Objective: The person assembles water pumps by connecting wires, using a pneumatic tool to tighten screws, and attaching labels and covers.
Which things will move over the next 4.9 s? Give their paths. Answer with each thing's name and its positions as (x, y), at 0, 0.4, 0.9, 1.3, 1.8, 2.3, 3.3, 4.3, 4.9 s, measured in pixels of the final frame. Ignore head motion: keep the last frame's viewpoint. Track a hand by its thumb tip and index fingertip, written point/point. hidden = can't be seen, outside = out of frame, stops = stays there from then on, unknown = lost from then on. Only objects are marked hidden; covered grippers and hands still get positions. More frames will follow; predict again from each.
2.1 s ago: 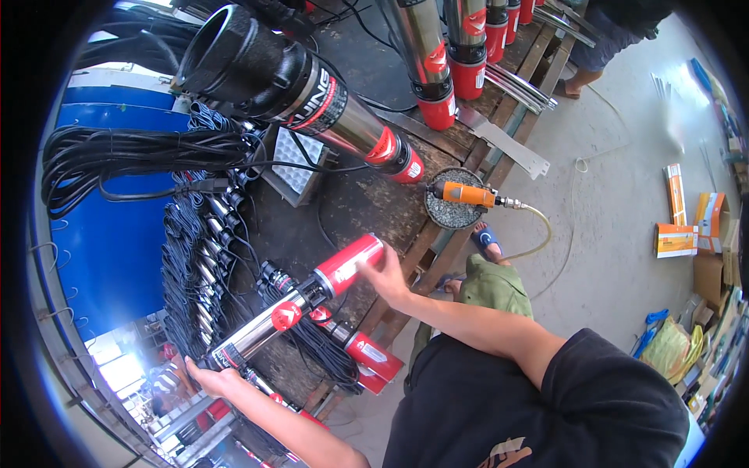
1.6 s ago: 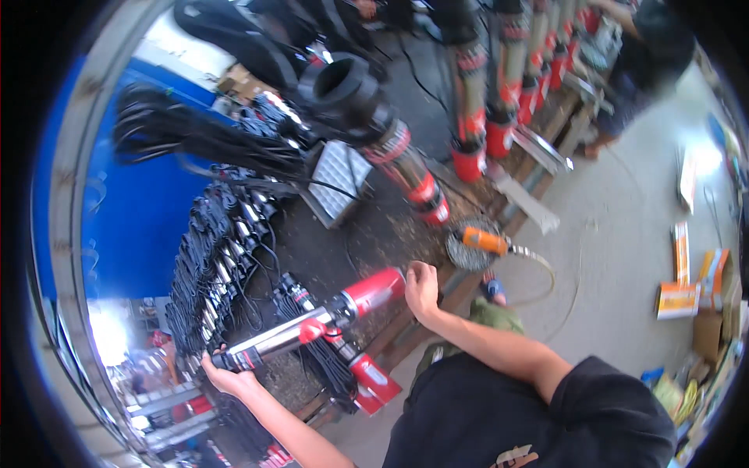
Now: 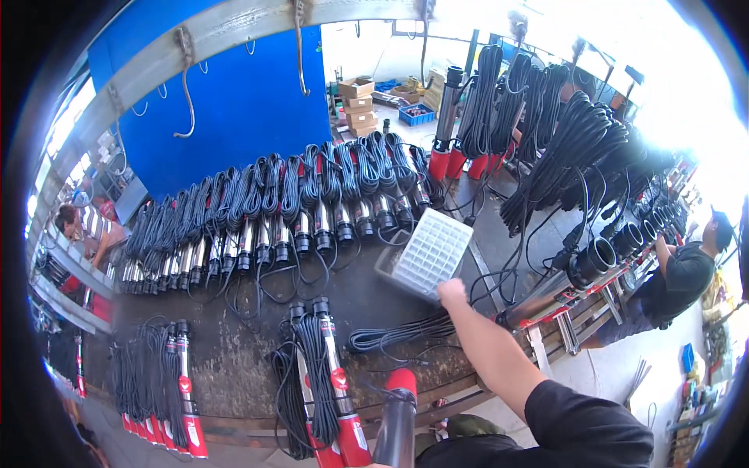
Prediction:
steel water pump with red base: (398, 424) (407, 399) (422, 387) (392, 419) (414, 440) (471, 438) (349, 418) (549, 444) (470, 456)
white sticker sheet: (432, 253) (426, 234) (423, 222) (416, 212) (273, 341) stops
grey rectangular screw bin: (415, 267) (441, 253) (441, 244) stops
flat perforated metal strip: hidden hidden hidden hidden hidden hidden hidden (539, 347) (559, 382)
left hand: outside outside outside outside outside outside outside/(247, 464) outside (468, 421)/(465, 413)
right hand: (448, 282)/(455, 281) (438, 268)/(438, 266) (425, 251)/(443, 241) (411, 234)/(411, 236) (392, 364)/(399, 365) (402, 243)/(389, 237) (415, 358)/(395, 367) (535, 361)/(545, 359) (546, 388)/(552, 388)

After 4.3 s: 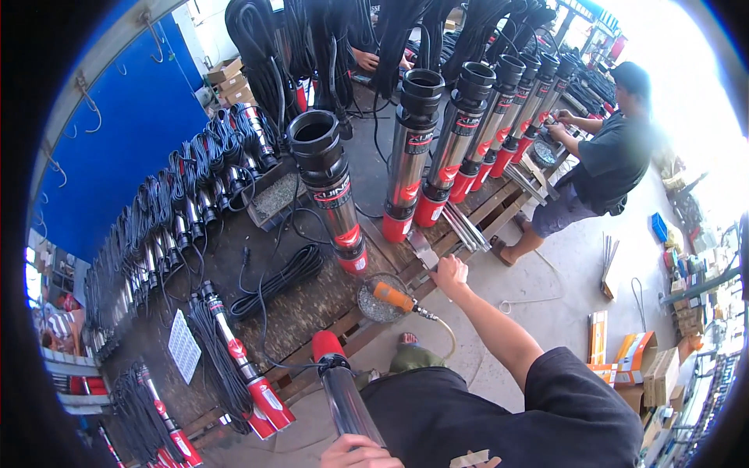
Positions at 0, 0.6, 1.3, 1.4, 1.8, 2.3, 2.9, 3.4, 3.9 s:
steel water pump with red base: (343, 395) (356, 403) (349, 398) (355, 403) stops
flat perforated metal strip: (428, 257) (440, 295) (355, 317) (352, 318) (339, 319) (330, 319) (342, 357) (340, 360) (333, 360)
left hand: outside (334, 365)/(335, 357) (336, 355)/(337, 359) (340, 356)/(340, 357) (339, 352)/(340, 360) (294, 368)/(291, 333) (308, 380)/(321, 360) (329, 389)/(329, 364) (334, 388)/(325, 367)
right hand: (428, 275)/(442, 269) (426, 306)/(433, 305) (349, 324)/(347, 317) (347, 327)/(345, 320) (333, 327)/(333, 323) (325, 333)/(327, 333) (359, 356)/(348, 349) (364, 373)/(351, 358) (359, 365)/(342, 360)

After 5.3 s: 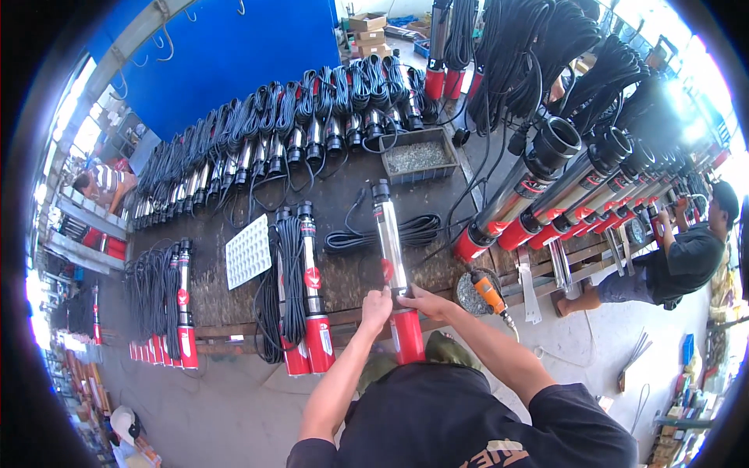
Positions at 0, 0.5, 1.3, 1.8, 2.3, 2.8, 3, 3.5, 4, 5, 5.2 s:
orange pneumatic screwdriver: (488, 292) (488, 292) (488, 292) (488, 292) (488, 292) (488, 292) (488, 292) (488, 292) (491, 296) (461, 284) (460, 285)
left hand: (386, 287)/(385, 301) (396, 296)/(384, 300) (409, 305)/(394, 294) (414, 297)/(411, 291) (414, 299)/(400, 287) (416, 298)/(398, 288) (417, 298)/(398, 287) (415, 297)/(398, 287) (414, 298)/(401, 289) (413, 299)/(396, 286) (413, 299)/(395, 288)
right hand: (395, 299)/(395, 292) (391, 303)/(398, 294) (399, 295)/(402, 296) (425, 287)/(430, 285) (475, 304)/(473, 302) (442, 289)/(444, 287) (428, 290)/(431, 288) (424, 297)/(422, 291) (492, 278)/(477, 277) (440, 280)/(447, 271) (438, 280)/(446, 272)

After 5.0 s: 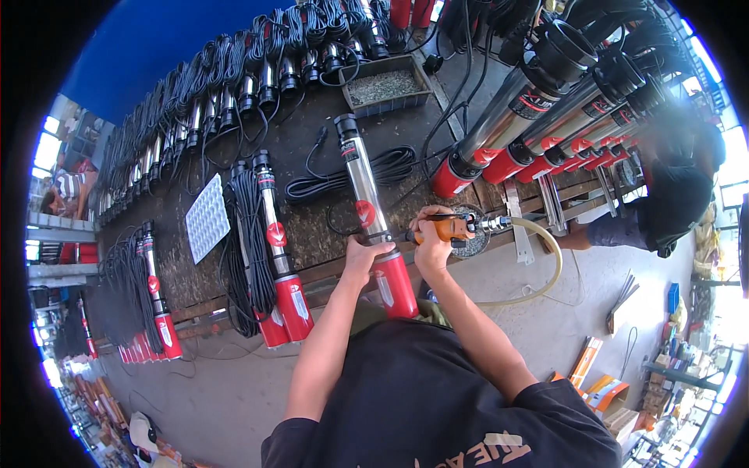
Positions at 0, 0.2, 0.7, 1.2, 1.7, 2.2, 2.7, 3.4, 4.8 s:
orange pneumatic screwdriver: (447, 227) (445, 228) (442, 227) (439, 226) (433, 228) (527, 253) (548, 277) (531, 259) (446, 252)
left hand: (392, 245)/(372, 232) (391, 246)/(371, 234) (393, 246)/(373, 233) (392, 245)/(373, 234) (393, 245)/(370, 236) (428, 230)/(424, 213) (460, 228)/(459, 231) (440, 230)/(445, 230) (382, 253)/(389, 254)
right hand: (421, 222)/(429, 212) (418, 222)/(427, 212) (415, 222)/(425, 212) (414, 222)/(423, 213) (410, 224)/(418, 215) (500, 234)/(512, 221) (524, 258)/(535, 249) (502, 242)/(515, 231) (420, 248)/(425, 235)

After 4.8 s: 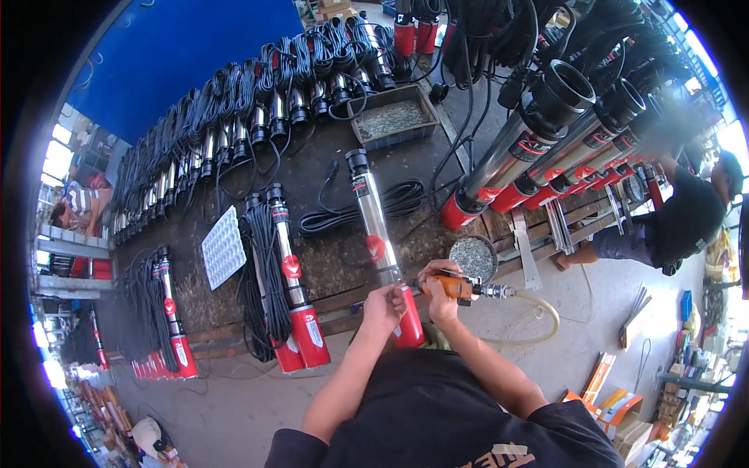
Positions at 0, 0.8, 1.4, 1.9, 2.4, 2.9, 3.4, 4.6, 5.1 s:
steel water pump with red base: (384, 252) (385, 250) (384, 265) (374, 261) (377, 256) (390, 254) (395, 254) (396, 253) (401, 252)
flat perforated metal strip: (391, 276) (392, 278) (392, 292) (387, 291) (382, 290) (393, 292) stops
orange pneumatic screwdriver: (453, 287) (456, 272) (481, 283) (452, 254) (429, 199) (416, 169) (412, 171) (417, 166) (403, 154)
left hand: (394, 284)/(401, 285) (387, 262)/(388, 271) (373, 281)/(382, 285) (372, 245)/(380, 254) (372, 205)/(381, 213) (373, 197)/(378, 193) (352, 222)/(355, 213) (378, 189)/(387, 190) (452, 234)/(455, 226)
right hand: (429, 281)/(434, 269) (428, 268)/(433, 260) (453, 271)/(461, 257) (418, 248)/(425, 228) (400, 198)/(402, 180) (391, 169)/(391, 159) (394, 175)/(396, 167) (394, 169)/(392, 155) (382, 160)/(381, 151)

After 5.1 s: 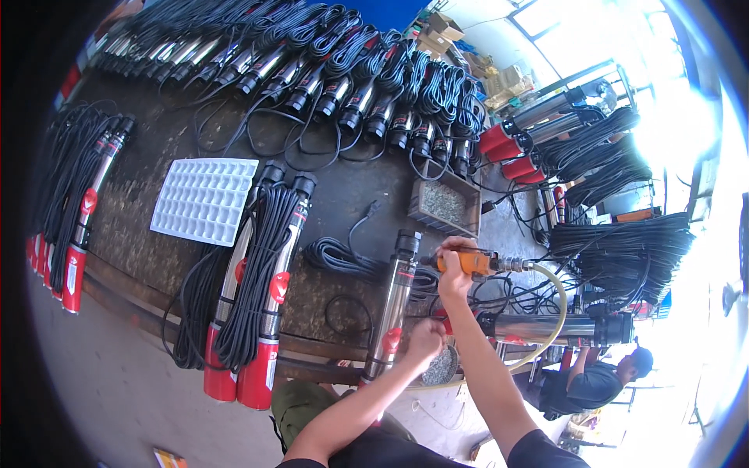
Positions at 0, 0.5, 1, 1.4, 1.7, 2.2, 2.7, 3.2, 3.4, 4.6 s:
steel water pump with red base: (389, 330) (389, 330) (367, 335) (315, 318) (317, 322) (334, 329) (332, 334) (364, 351) stops
flat perforated metal strip: (377, 367) (377, 367) (352, 366) (335, 364) (323, 362) (335, 362) (337, 364) (396, 402) (396, 402) hidden
orange pneumatic screwdriver: (468, 262) (460, 254) (451, 381) (442, 363) stops
long steel cable guard: hidden hidden hidden hidden hidden hidden (493, 349) (499, 361) (483, 389) (470, 414)
left hand: (436, 336)/(444, 331) (438, 357)/(437, 357) (375, 366)/(347, 336) (335, 348)/(304, 324) (335, 356)/(313, 333) (348, 359)/(320, 339) (329, 353)/(307, 338) (393, 406)/(396, 395) (454, 439)/(474, 421) (443, 435)/(438, 427)
right hand: (446, 252)/(452, 244) (437, 247)/(443, 239) (463, 376)/(444, 371) (408, 339)/(389, 339) (345, 361)/(355, 332) (330, 425)/(337, 401) (484, 363)/(488, 362) (480, 375)/(482, 377) (479, 403)/(471, 412) (504, 406)/(517, 398)

